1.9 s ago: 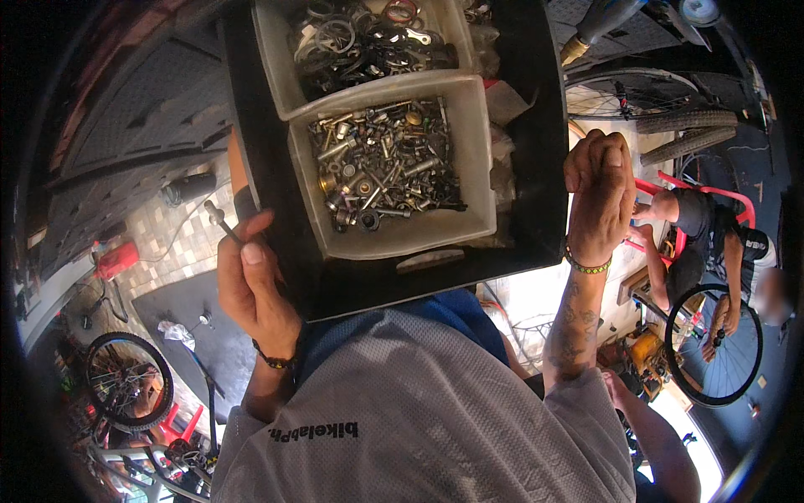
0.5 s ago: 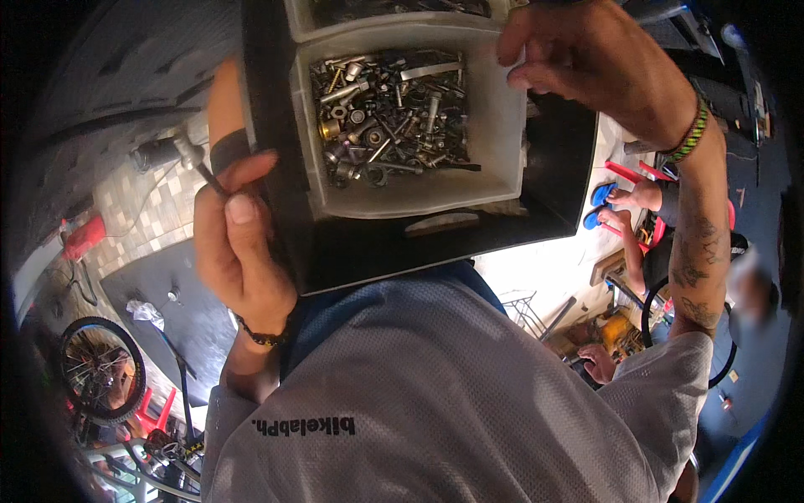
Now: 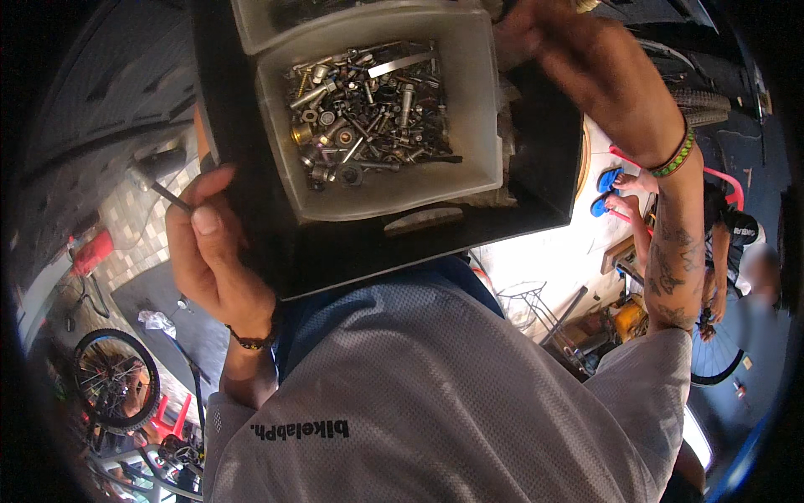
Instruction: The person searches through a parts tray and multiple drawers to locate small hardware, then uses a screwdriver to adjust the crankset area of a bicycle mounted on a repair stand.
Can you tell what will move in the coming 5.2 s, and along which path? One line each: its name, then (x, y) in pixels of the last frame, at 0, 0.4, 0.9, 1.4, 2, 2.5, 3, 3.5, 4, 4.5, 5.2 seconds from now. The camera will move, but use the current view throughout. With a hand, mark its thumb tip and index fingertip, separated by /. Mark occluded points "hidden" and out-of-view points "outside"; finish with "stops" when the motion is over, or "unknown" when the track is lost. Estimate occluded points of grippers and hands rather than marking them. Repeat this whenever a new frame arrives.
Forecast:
thin black hex key: (173, 199) (170, 195) (164, 202) (162, 205) (161, 199) (164, 200) (166, 198) (154, 202) (147, 192) (166, 191) (155, 193)
short silver bolt: (142, 176) (137, 172) (129, 180) (126, 183) (125, 177) (126, 177) (132, 177) (124, 182) (116, 177) (139, 171) (132, 173)
small clear bag with metal ring: (507, 120) (507, 120) (507, 120) (507, 120) (507, 120) (507, 120) (507, 120) (507, 120) (473, 104) (564, 98) (504, 93)
clear plastic parts bag: (495, 196) (495, 196) (495, 196) (495, 196) (495, 196) (495, 196) (495, 196) (495, 196) (495, 196) (495, 196) (495, 179)
left hand: (195, 209)/(217, 170) (191, 209)/(215, 171) (190, 211)/(211, 170) (188, 212)/(209, 172) (188, 207)/(209, 169) (188, 212)/(208, 172) (191, 210)/(212, 170) (183, 213)/(202, 175) (177, 203)/(195, 165) (189, 206)/(212, 165) (183, 202)/(202, 162)
right hand: (530, 56)/(510, 44) (427, 94)/(422, 90) (399, 113)/(392, 105) (432, 86)/(437, 75) (440, 82)/(443, 82) (417, 127)/(414, 123) (423, 135)/(420, 132) (458, 14)/(484, 27) (487, 142)/(494, 149) (582, 115)/(588, 122) (498, 183)/(518, 177)

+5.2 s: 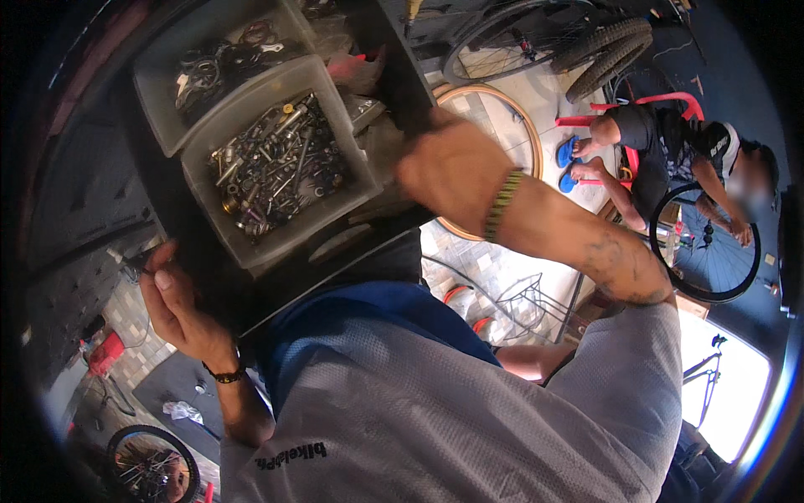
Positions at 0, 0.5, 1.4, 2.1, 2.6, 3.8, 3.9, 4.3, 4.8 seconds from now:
thin black hex key: (134, 269) (140, 264) (152, 266) (153, 261) (153, 264) (159, 272) (161, 272) (159, 278) (189, 258)
short silver bolt: (116, 257) (119, 250) (133, 252) (133, 245) (131, 245) (138, 251) (139, 252) (140, 259) (172, 233)
clear plastic parts bag: (389, 189) (388, 222) (351, 67) (365, 66) stops
left hand: (154, 272)/(164, 242) (156, 268)/(168, 241) (164, 276)/(180, 244) (164, 271)/(181, 241) (164, 270)/(179, 241) (171, 284)/(181, 249) (170, 284)/(179, 250) (168, 288)/(175, 258) (191, 281)/(196, 255)
right hand: (404, 192)/(423, 180) (432, 227)/(432, 213) (306, 194)/(262, 176) (278, 223)/(262, 230) (293, 176)/(296, 171) (278, 212)/(269, 214) (278, 214)/(270, 212) (280, 216)/(281, 202) (169, 222)/(160, 209)

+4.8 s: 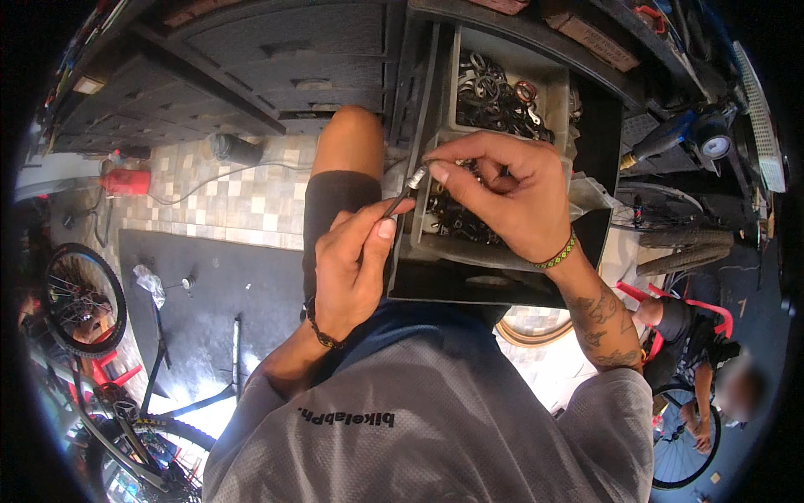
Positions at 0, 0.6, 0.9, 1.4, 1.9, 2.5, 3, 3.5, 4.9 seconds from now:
thin black hex key: (396, 204) (397, 203) (404, 208) (411, 211) (465, 175) (441, 158) (418, 195) (512, 190) (503, 206)
short silver bolt: (416, 179) (415, 181) (424, 188) (473, 183) (488, 197) (487, 183) hidden hidden hidden
small metal nut: (425, 166) (422, 173) (432, 180) (474, 181) (485, 198) (465, 186) hidden hidden hidden
left hand: (385, 222)/(399, 206) (387, 220)/(401, 200) (395, 224)/(406, 202) (413, 217)/(420, 196) (473, 205)/(469, 187) (452, 194)/(444, 181) (438, 212)/(432, 194) (490, 219)/(489, 204) (487, 221)/(499, 198)
right hand: (442, 176)/(438, 157) (442, 195)/(430, 170) (442, 193)/(438, 168) (489, 190)/(489, 179) (492, 206)/(493, 196) (488, 194)/(490, 186) (469, 202)/(474, 204) (547, 174)/(545, 168) (490, 290)/(493, 288)

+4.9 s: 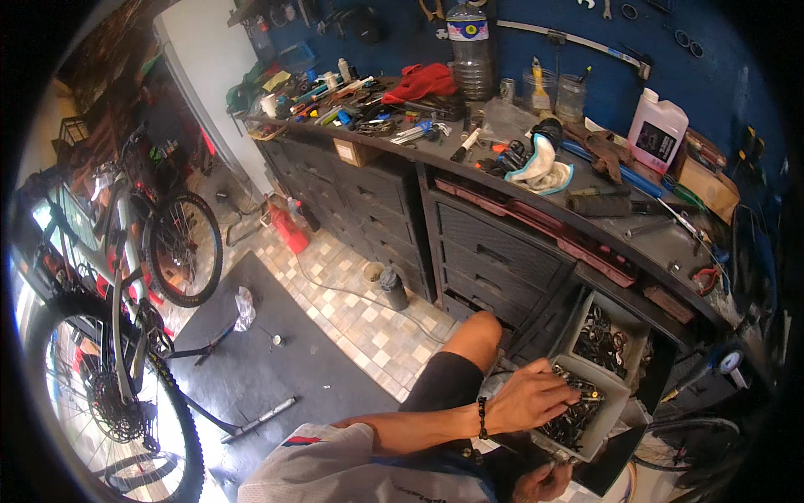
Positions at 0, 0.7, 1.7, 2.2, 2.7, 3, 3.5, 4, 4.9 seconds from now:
thin black hex key: (578, 400) (486, 292) (284, 134) (294, 146) (287, 138) stops
black drawer with parts tubs: (593, 390) (601, 347) hidden hidden hidden hidden hidden hidden hidden
left hand: (565, 409)/(578, 394) (510, 299)/(510, 292) (297, 128)/(297, 135) (306, 139)/(308, 147) (301, 130)/(304, 135) stops
right hand: (542, 463)/(543, 465) (614, 361)/(614, 371) (323, 129)/(331, 128) (329, 132)/(334, 129) (320, 116)/(321, 115) (331, 120)/(329, 116) (308, 129)/(312, 133) (324, 121)/(328, 118) (306, 124)/(307, 122)

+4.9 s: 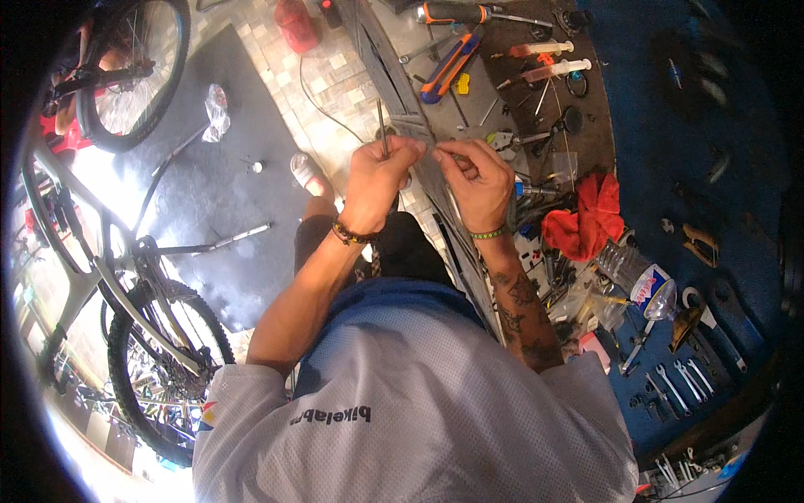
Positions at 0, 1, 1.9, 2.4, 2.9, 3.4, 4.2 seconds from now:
thin black hex key: (383, 127) (367, 139) (402, 166) (423, 154) (417, 165) (351, 144) (352, 131)
short silver bolt: hidden (512, 143) (461, 128) (440, 138) (435, 149) (352, 107) hidden
small metal nut: (426, 147) (404, 152) hidden hidden hidden hidden hidden
left hand: (419, 149)/(420, 155) (401, 154)/(399, 158) (419, 169)/(414, 167) (425, 183)/(417, 178) (419, 188)/(410, 183) (391, 159)/(389, 161) (372, 150)/(374, 146)
right hand: (441, 155)/(445, 145) (499, 150)/(509, 143) (462, 133)/(464, 124) (448, 142)/(447, 129) (445, 151)/(439, 140) (461, 142)/(461, 129) (394, 144)/(392, 129)

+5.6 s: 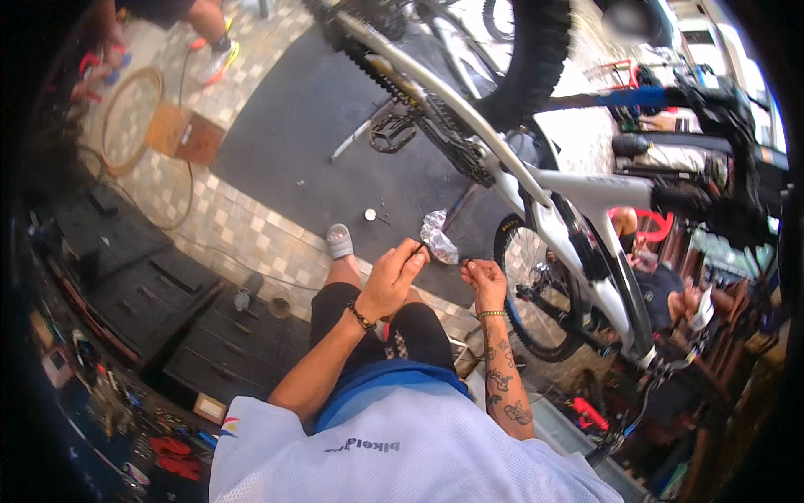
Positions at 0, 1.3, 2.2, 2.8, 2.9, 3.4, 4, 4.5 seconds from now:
thin black hex key: (420, 249) hidden (446, 175) (452, 176) (453, 176) (457, 171) (460, 171) hidden
left hand: (419, 255)/(422, 258) (381, 137)/(374, 123) (438, 181)/(436, 177) (444, 181)/(444, 176) (446, 182)/(445, 177) (449, 177)/(448, 173) stops
right hand: (472, 263)/(473, 262) (499, 161)/(499, 152) (506, 157)/(503, 142) (502, 163)/(505, 152) (500, 164)/(502, 153) (499, 165)/(501, 152) (493, 173)/(497, 159) (503, 168)/(505, 152)

